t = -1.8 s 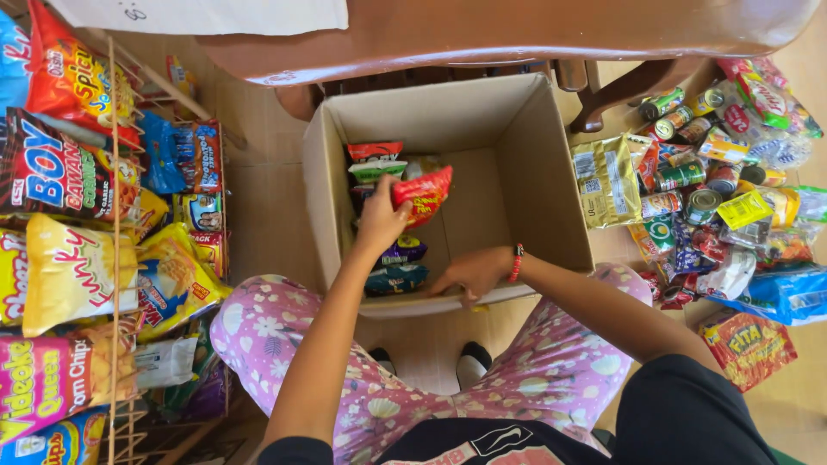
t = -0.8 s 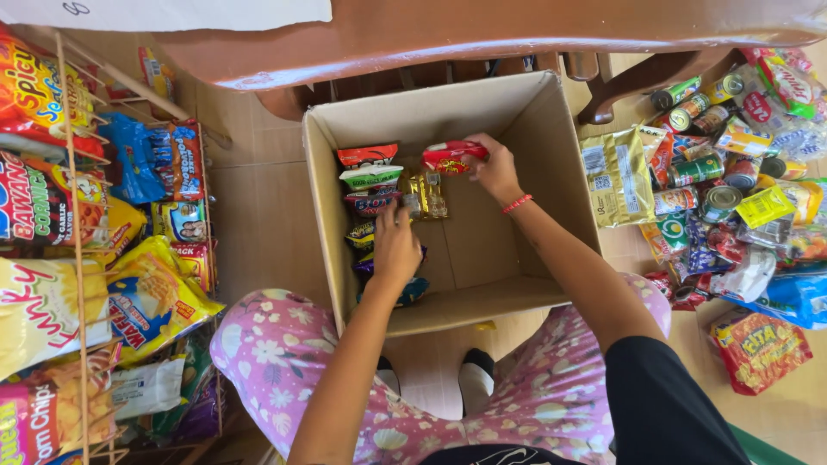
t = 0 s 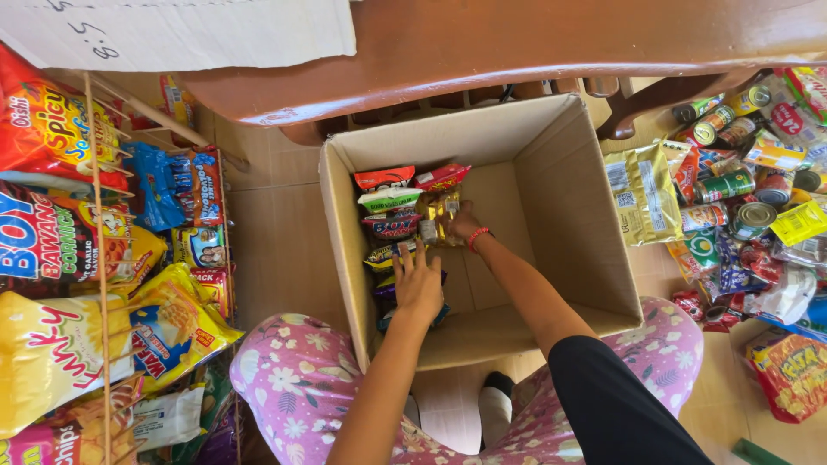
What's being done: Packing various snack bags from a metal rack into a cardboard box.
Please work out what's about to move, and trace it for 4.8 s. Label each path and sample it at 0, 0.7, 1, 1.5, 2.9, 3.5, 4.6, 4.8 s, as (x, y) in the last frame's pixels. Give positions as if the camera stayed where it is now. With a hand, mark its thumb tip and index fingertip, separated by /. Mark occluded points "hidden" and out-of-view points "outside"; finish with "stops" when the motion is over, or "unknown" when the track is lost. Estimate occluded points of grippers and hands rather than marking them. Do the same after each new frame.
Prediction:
gold foil snack packet: (441, 217) (432, 192) (437, 195) (436, 188) (422, 214) stops
pink Videoke Queen corn chips bag: (67, 437) (67, 437) (67, 437) (67, 437) (67, 437) outside (341, 300) (427, 258)
blue Mr. Chips bag: outside outside outside outside outside outside (204, 429) (328, 345)
left hand: (433, 291)/(433, 258) (427, 290)/(433, 262) (432, 293)/(435, 265) (430, 289)/(432, 264) outside outside outside (280, 407)/(267, 395)
right hand: (437, 218)/(462, 204) (448, 176)/(443, 176) (443, 188)/(457, 180) (440, 172)/(434, 177) outside outside (303, 416)/(296, 359) (413, 320)/(416, 280)

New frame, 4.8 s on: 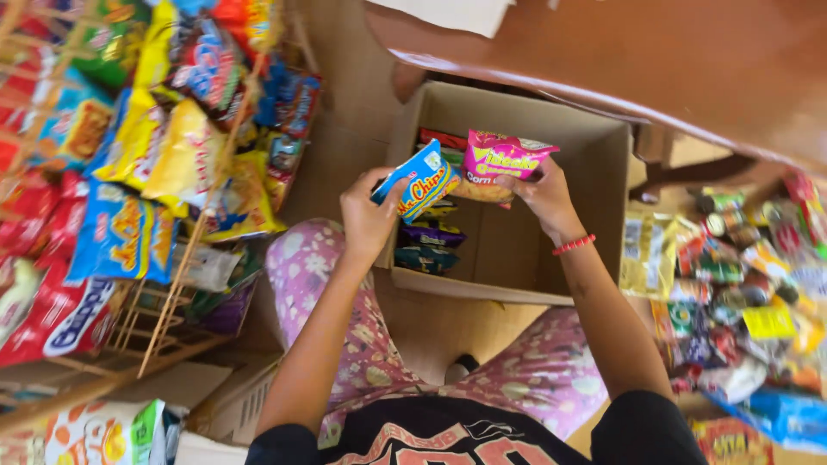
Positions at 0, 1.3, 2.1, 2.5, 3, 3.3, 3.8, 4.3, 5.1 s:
pink Videoke Queen corn chips bag: (499, 167) (475, 185) stops
blue Mr. Chips bag: (417, 183) (437, 190) (465, 212) (487, 195) (459, 199) (465, 202) (464, 202) (458, 205) (450, 208)
left hand: (401, 179)/(391, 171) (429, 190)/(424, 182) (456, 208)/(453, 200) (438, 208)/(442, 193) (437, 215)/(444, 203) (436, 227)/(439, 209) (440, 216)/(448, 205) (267, 219)/(268, 198) (143, 284)/(95, 261)
right hand: (497, 176)/(506, 153) (480, 185)/(480, 183) (475, 237)/(463, 200) (494, 208)/(499, 193) (470, 212)/(480, 196) (482, 210)/(489, 194) (482, 206)/(490, 209) (340, 182)/(335, 173) (216, 258)/(204, 250)

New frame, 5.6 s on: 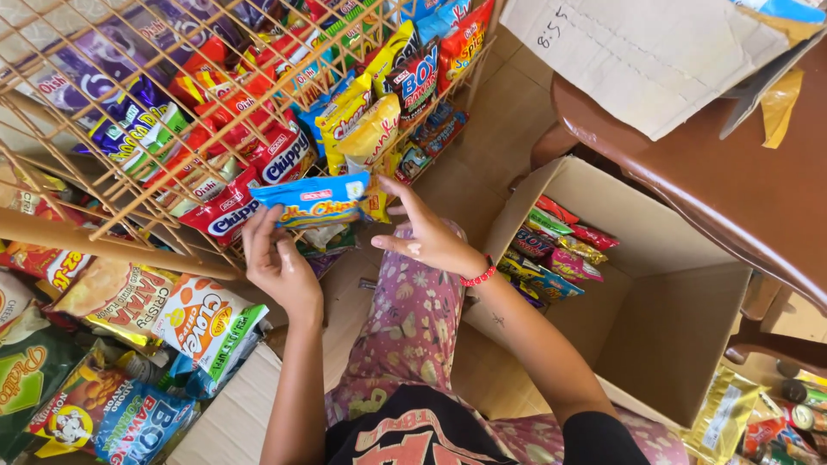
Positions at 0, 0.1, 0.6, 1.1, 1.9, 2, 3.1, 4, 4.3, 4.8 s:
blue Mr. Chips bag: (314, 201) (341, 210) (394, 202) (406, 203) (614, 276) (625, 298) (551, 275) (556, 273) stops
red Chippy bag: (226, 213) (226, 213) (226, 213) (271, 208) (533, 235) (562, 249) (548, 267) (561, 304) (548, 300) (535, 297)
left hand: (283, 241)/(280, 209) (301, 238)/(302, 211) (275, 219)/(239, 185) (253, 231)/(242, 198) (522, 236)/(527, 216) (552, 252)/(558, 234) (547, 265)/(557, 250) (570, 292)/(581, 280) (530, 273)/(546, 261) (528, 268)/(536, 267)
right hand: (376, 244)/(383, 181) (377, 246)/(385, 190) (403, 221)/(407, 199) (413, 217)/(415, 193) (623, 281)/(634, 268) (634, 304)/(646, 299) (568, 289)/(567, 275) (574, 304)/(582, 291) (584, 305)/(577, 294) (556, 296)/(551, 292)

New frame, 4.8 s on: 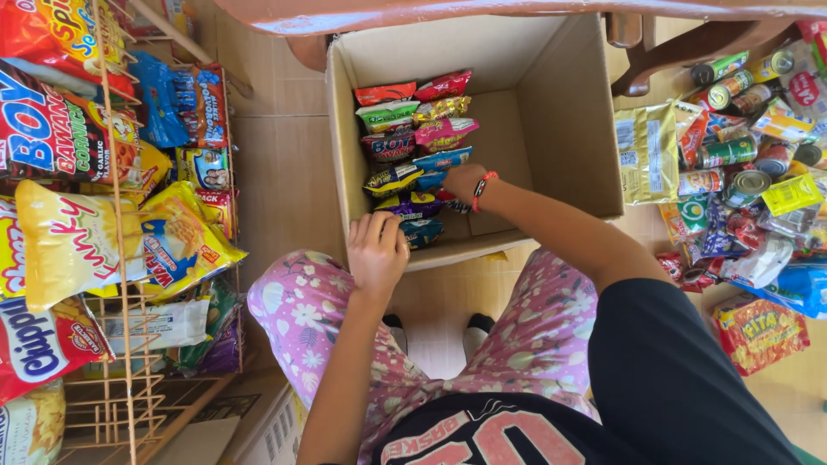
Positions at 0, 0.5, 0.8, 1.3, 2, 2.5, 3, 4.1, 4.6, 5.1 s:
blue Mr. Chips bag: (433, 180) (441, 175) (450, 173) stops
red Chippy bag: (447, 198) (447, 201) (447, 202) (447, 205) (459, 182) (472, 182) (454, 187) (470, 192) stops
red Chippy bag: (49, 346) (49, 346) (49, 346) (49, 346) (49, 346) (49, 346) (49, 346) outside (65, 431) (121, 361)
open cardboard box: (470, 139) (470, 139) (470, 139) (465, 143) (478, 130) (478, 134) (483, 129) (482, 136) stops
left hand: (393, 225)/(397, 220) (397, 229)/(398, 225) (401, 233)/(403, 229) (354, 203)/(339, 173) (362, 169)/(351, 139) (364, 171)/(349, 151) (366, 168)/(349, 146) (23, 438)/outside outside (8, 433)/outside
right hand: (458, 189)/(452, 189) (452, 193)/(450, 190) (452, 200)/(445, 192) (463, 201)/(457, 193) (472, 172)/(453, 151) (461, 178)/(459, 176) (458, 179)/(453, 180) (129, 390)/(102, 393) outside (92, 414)/(68, 349)

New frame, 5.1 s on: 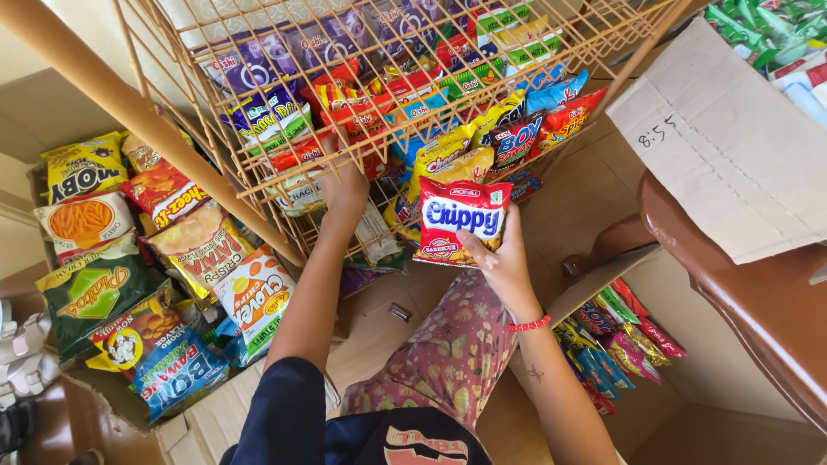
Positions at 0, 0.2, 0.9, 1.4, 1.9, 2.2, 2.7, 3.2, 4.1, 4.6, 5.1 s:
red Chippy bag: (600, 400) (600, 400) (600, 400) (600, 400) (600, 400) (600, 400) (600, 400) (600, 400) (616, 368) (636, 372) (622, 365)
red Chippy bag: (461, 222) (461, 225) (646, 346) (716, 426) (612, 386) (594, 384) (642, 385) (738, 388) stops
red Bread Pan snack bag: hidden hidden (566, 259) (678, 352) (689, 350) (690, 358) (678, 385) (618, 412) (602, 394) stops
left hand: (351, 174)/(338, 129) (349, 171)/(345, 148) (528, 266)/(542, 256) (648, 341)/(656, 329) (651, 339)/(663, 330) (654, 346)/(665, 337) (651, 368)/(660, 359) (659, 362)/(686, 348) (654, 361)/(677, 352) (659, 363)/(675, 355) (659, 363)/(671, 357)
right hand: (461, 231)/(484, 200) (459, 237)/(482, 202) (650, 359)/(749, 322) (709, 443)/(740, 433) (609, 413)/(602, 402) (588, 418)/(571, 399) (706, 368)/(646, 358) (608, 421)/(596, 395) (630, 384)/(634, 388) (630, 373)/(638, 375) (613, 370)/(638, 382)

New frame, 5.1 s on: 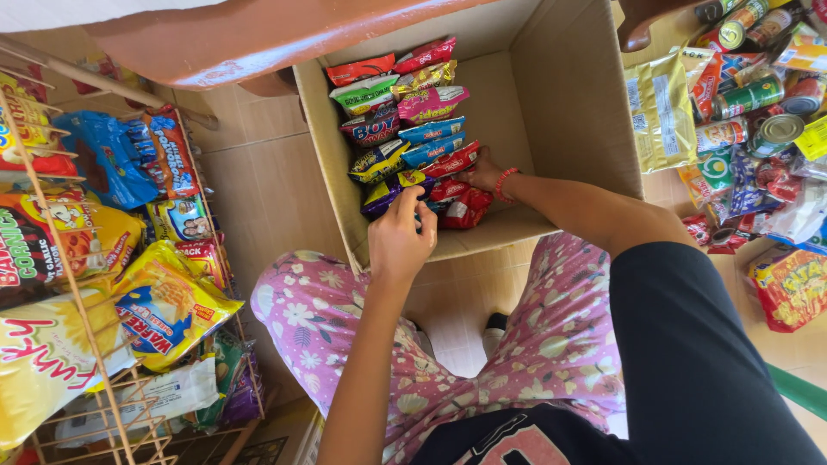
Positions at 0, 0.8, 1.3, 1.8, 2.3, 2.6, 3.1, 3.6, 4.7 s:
red Chippy bag: (452, 160) (452, 178) stops
cream Oishi Cracklings bag: outside outside outside outside outside outside outside (123, 459) (176, 306)
left hand: (425, 204)/(421, 190) (420, 208)/(419, 198) (421, 210)/(420, 204) (426, 214)/(427, 207) (424, 224)/(422, 225) (420, 235)/(417, 232) (194, 353)/(173, 341) outside outside
right hand: (453, 175)/(474, 151) (441, 216)/(451, 214) (457, 199)/(460, 195) (468, 200)/(490, 187) (476, 194)/(487, 207) (475, 207)/(485, 219) (304, 251)/(304, 249) outside outside/(25, 460)

